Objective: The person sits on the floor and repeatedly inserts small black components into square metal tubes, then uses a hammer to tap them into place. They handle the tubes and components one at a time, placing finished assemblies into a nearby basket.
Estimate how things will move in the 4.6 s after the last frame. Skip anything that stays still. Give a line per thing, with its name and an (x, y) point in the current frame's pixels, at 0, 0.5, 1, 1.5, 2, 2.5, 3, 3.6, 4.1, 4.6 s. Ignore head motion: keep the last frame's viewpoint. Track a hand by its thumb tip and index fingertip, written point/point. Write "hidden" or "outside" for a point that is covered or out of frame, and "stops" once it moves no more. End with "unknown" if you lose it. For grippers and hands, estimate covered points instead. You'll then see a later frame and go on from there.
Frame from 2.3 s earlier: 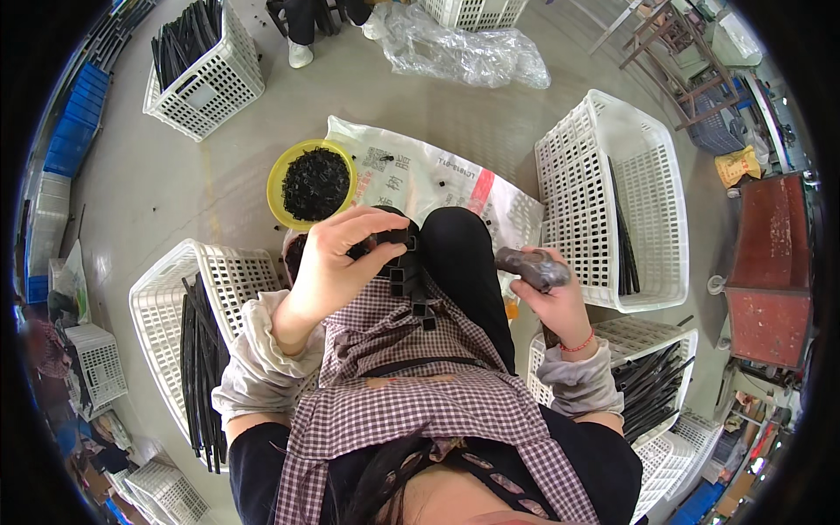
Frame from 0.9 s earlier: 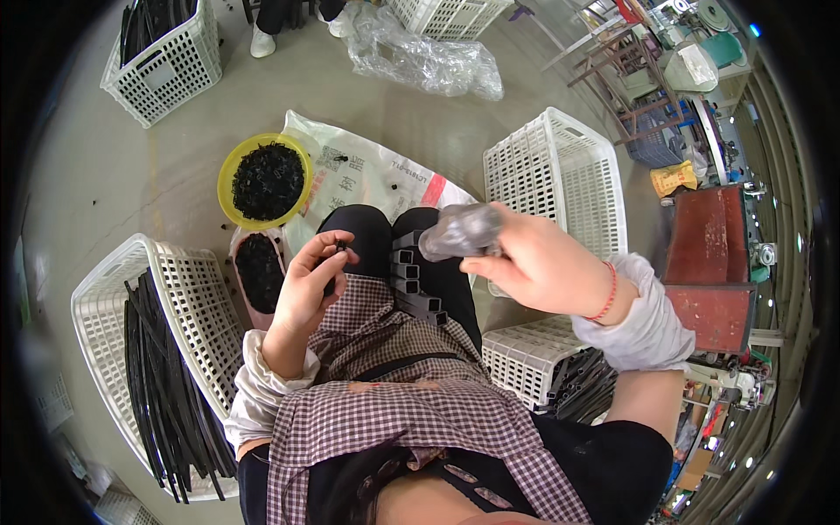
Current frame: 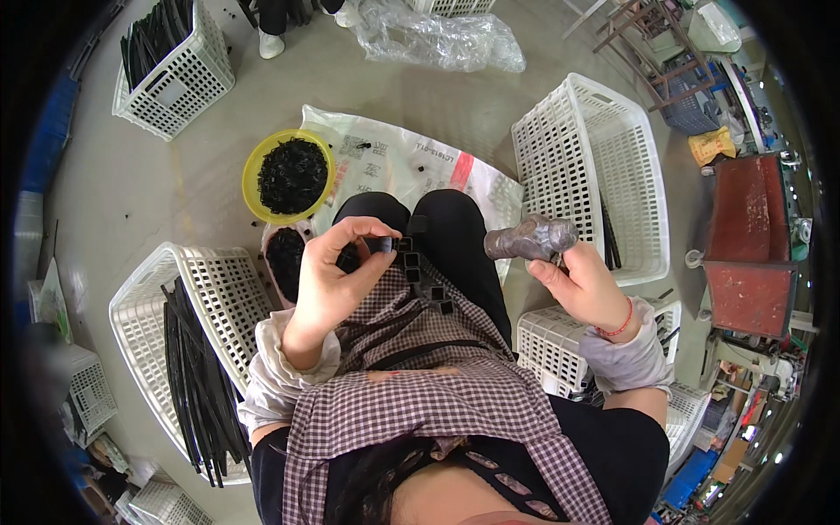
metal hammer: (530, 240) (529, 247) (520, 241) (519, 247) (515, 252) (553, 271) (510, 217) (528, 252) (537, 255) (529, 261)
small black end caps: (352, 255) (372, 258) (377, 252) (376, 253) (350, 255) (338, 267) (326, 239) (374, 263) (377, 280) (362, 283)
left hand: (386, 253)/(388, 236) (397, 264)/(400, 236) (409, 256)/(405, 231) (405, 257)/(400, 233) (387, 267)/(379, 237) (351, 262)/(355, 250) (339, 237)/(340, 216) (389, 270)/(392, 244) (409, 279)/(408, 253) (400, 279)/(395, 233)
right hand: (529, 270)/(526, 241) (531, 275)/(525, 250) (522, 266)/(515, 239) (521, 275)/(510, 245) (514, 286)/(508, 247) (488, 336)/(487, 247) (503, 261)/(496, 221) (524, 280)/(519, 255) (534, 280)/(529, 255) (523, 292)/(522, 255)

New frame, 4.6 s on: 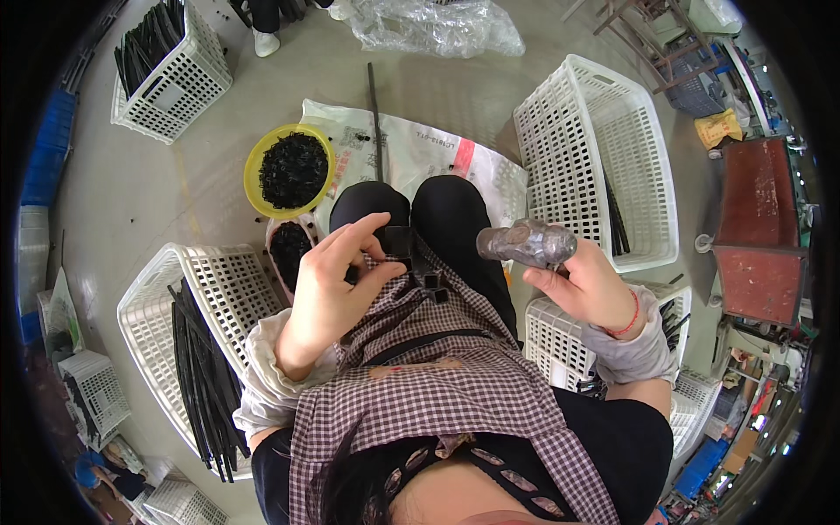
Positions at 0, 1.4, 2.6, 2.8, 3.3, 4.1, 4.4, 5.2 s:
metal hammer: (526, 245) (480, 236) (518, 246) (521, 248) (527, 250) (523, 251) (523, 253) (496, 291)
small black end caps: (354, 273) (349, 261) (350, 284) (357, 289) (383, 281) (394, 275) (398, 273) (341, 279)
left hand: (394, 267)/(386, 221) (376, 261)/(363, 234) (372, 278)/(370, 264) (376, 276)/(382, 264) (394, 278)/(397, 258) (406, 293)/(391, 262) (403, 285)/(400, 260) (359, 281)/(355, 260)
right hand: (521, 278)/(519, 239) (479, 283)/(468, 231) (513, 278)/(507, 241) (517, 280)/(512, 242) (523, 284)/(516, 246) (518, 285)/(513, 249) (517, 288)/(514, 248) (495, 340)/(490, 281)

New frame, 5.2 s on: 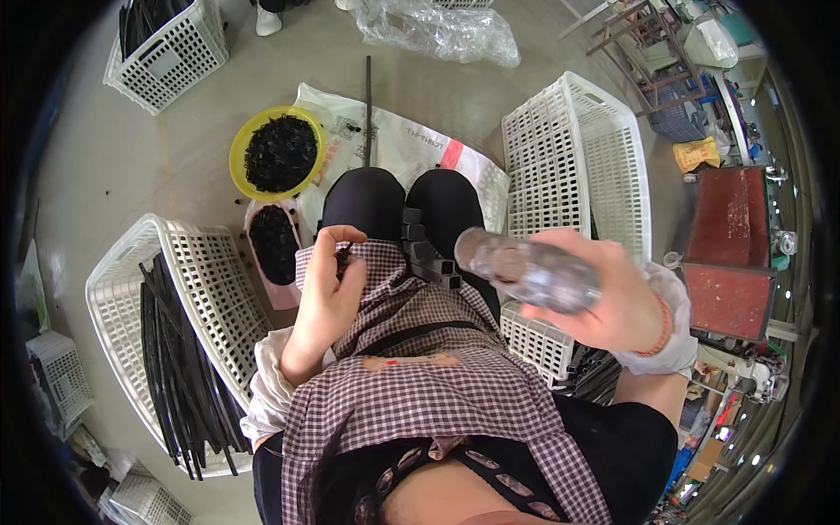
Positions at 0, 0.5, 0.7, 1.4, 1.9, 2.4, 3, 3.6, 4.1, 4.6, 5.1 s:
metal hammer: (528, 269) (511, 215) (535, 229) (545, 259) (541, 263) (603, 331) (540, 259) (541, 275) (536, 273) (547, 286) (484, 294)
small black end caps: (344, 259) (349, 261) (353, 264) (440, 274) (375, 259) (326, 248) (366, 258) (453, 284) (445, 285) hidden hidden
left hand: (363, 262)/(361, 240) (362, 257)/(368, 246) (374, 264)/(372, 241) (437, 285)/(444, 262) (435, 288)/(437, 241) (309, 236)/(318, 228) (373, 271)/(377, 242) (444, 299)/(455, 271) (446, 298)/(446, 274) (428, 306)/(418, 243) (420, 307)/(389, 230)
right hand: (523, 316)/(523, 260) (490, 267)/(491, 217) (523, 268)/(519, 225) (539, 288)/(540, 256) (536, 295)/(539, 264) (535, 334)/(552, 284) (529, 294)/(532, 256) (535, 305)/(541, 275) (532, 304)/(537, 273) (539, 327)/(549, 277) (501, 323)/(511, 286)

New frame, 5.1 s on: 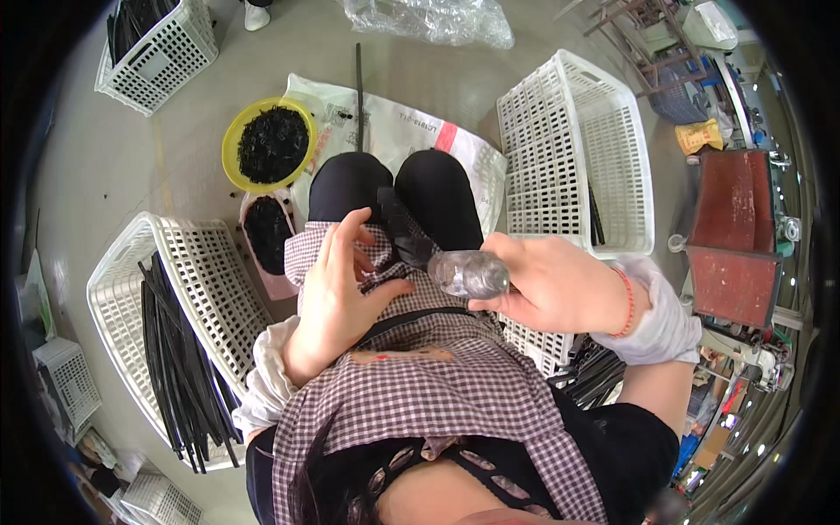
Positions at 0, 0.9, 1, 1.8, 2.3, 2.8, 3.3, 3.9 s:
metal hammer: (469, 274) (484, 200) (480, 201) (456, 185) (456, 185) (456, 185) (456, 185) hidden
bundle of black square tubes: (404, 232) (365, 183) (351, 174) (335, 141) (333, 122) (300, 165) (333, 188) (306, 227)
single black square tube: (360, 98) (360, 98) (360, 98) (361, 92) (356, 57) (299, 147) hidden hidden
left hand: (405, 290)/(368, 211) (392, 184)/(384, 160) (379, 180)/(371, 153) (316, 175)/(283, 163) (326, 147)/(291, 137) (317, 165)/(283, 142) (359, 169)/(344, 136) (374, 233)/(315, 202)
right hand: (486, 305)/(497, 265) (483, 214)/(488, 213) (476, 211)/(483, 210) (353, 142)/(367, 141) (364, 125)/(369, 131) (366, 210)/(356, 194) (356, 231)/(354, 204) (366, 210)/(358, 176)

